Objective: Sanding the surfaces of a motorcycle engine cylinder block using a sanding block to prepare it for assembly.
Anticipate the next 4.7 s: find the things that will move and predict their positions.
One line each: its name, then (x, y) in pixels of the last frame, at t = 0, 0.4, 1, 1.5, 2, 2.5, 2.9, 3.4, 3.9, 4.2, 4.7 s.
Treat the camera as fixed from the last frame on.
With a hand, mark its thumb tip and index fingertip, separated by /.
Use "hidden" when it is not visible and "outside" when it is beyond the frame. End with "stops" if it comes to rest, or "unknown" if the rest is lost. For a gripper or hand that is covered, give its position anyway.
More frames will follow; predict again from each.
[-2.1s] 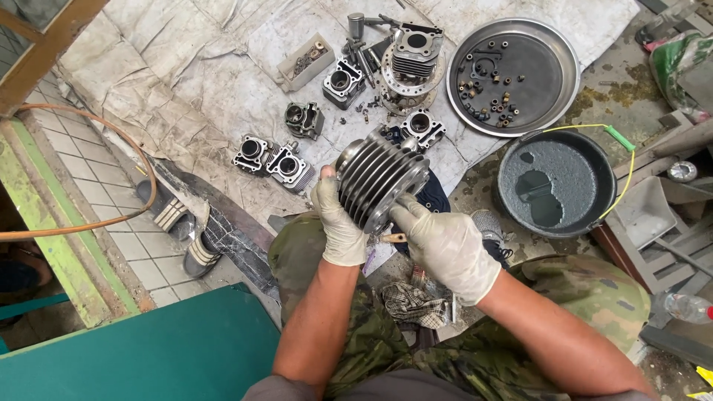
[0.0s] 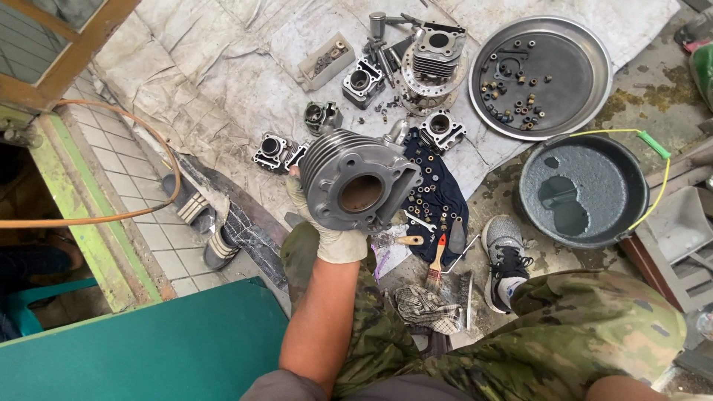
finned metal engine cylinder block: (356, 182) (372, 179) (381, 197) (386, 194) (389, 188) (398, 187) (400, 190) (395, 187) (402, 192) stops
brown piece of sandpaper: hidden (414, 210) (541, 205) (399, 218) hidden hidden hidden hidden hidden hidden hidden
left hand: (287, 175)/(322, 142) (310, 184)/(336, 157) (297, 178)/(320, 152) (304, 156)/(331, 127) (327, 181)/(354, 153) (337, 177)/(363, 154) (340, 181)/(361, 151) (335, 177)/(360, 150) (344, 183)/(366, 137) (340, 173)/(363, 139) (342, 172)/(368, 144)

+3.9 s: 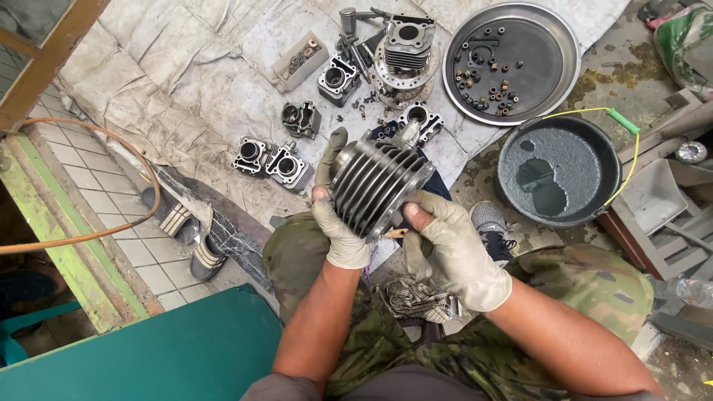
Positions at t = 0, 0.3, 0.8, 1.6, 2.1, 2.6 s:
left hand: (319, 182)/(339, 134) (314, 173)/(336, 136) (317, 171)/(342, 141) (327, 170)/(348, 140) (324, 185)/(338, 140) (324, 182)/(341, 137)
right hand: (407, 208)/(393, 195) (389, 228)/(378, 207) (399, 208)/(387, 201) (405, 208)/(389, 197) (408, 206)/(389, 199) (403, 211)/(389, 221)

